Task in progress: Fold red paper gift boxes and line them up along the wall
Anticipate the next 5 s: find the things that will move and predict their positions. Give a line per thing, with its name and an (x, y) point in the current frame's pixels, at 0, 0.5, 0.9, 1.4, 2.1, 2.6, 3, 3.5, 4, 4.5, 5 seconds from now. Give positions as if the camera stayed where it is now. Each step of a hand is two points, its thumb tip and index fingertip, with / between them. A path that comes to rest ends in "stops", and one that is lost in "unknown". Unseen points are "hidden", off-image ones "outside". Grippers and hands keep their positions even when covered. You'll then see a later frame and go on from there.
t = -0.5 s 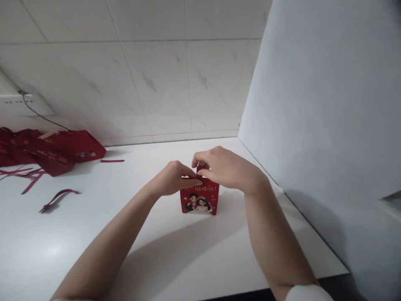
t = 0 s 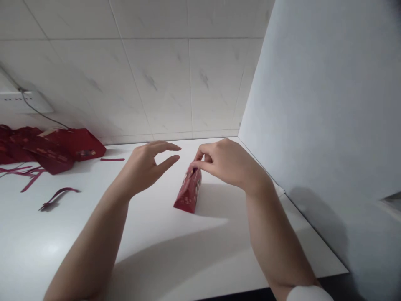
red wedding gift box: (189, 191) (201, 198) (202, 202) (196, 201) (194, 190) (191, 184) (191, 164) (190, 167) (191, 166) (193, 167) (194, 166)
left hand: (179, 158)/(181, 150) (185, 180)/(188, 178) (196, 187)/(197, 184) (189, 184)/(195, 187) (193, 176)/(195, 173) (189, 180)/(190, 167) (180, 165)/(177, 164) (181, 166)/(186, 168) (189, 178)/(184, 162) (187, 175)/(186, 162) (188, 175)/(186, 159)
right hand: (194, 163)/(202, 167) (191, 171)/(197, 169) (210, 188)/(208, 189) (207, 183)/(206, 190) (202, 160)/(197, 166) (206, 174)/(203, 156) (204, 167)/(206, 165) (200, 171)/(195, 169) (210, 165)/(204, 161) (205, 175)/(202, 160) (205, 173)/(203, 159)

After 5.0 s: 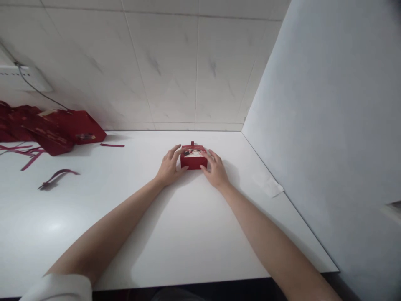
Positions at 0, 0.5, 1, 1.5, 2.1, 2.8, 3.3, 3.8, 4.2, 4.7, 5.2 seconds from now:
left hand: (186, 166)/(186, 149) (190, 172)/(195, 152) (188, 171)/(195, 154) (187, 165)/(183, 149) (180, 154)/(179, 169) (196, 177)/(187, 184) stops
right hand: (204, 165)/(203, 151) (201, 167)/(194, 153) (203, 166)/(202, 150) (203, 165)/(199, 159) (201, 166)/(197, 154) (202, 165)/(203, 164) (200, 169)/(201, 168) (201, 167)/(203, 167) (202, 167)/(204, 164) (202, 167)/(204, 166) (201, 168)/(204, 169)

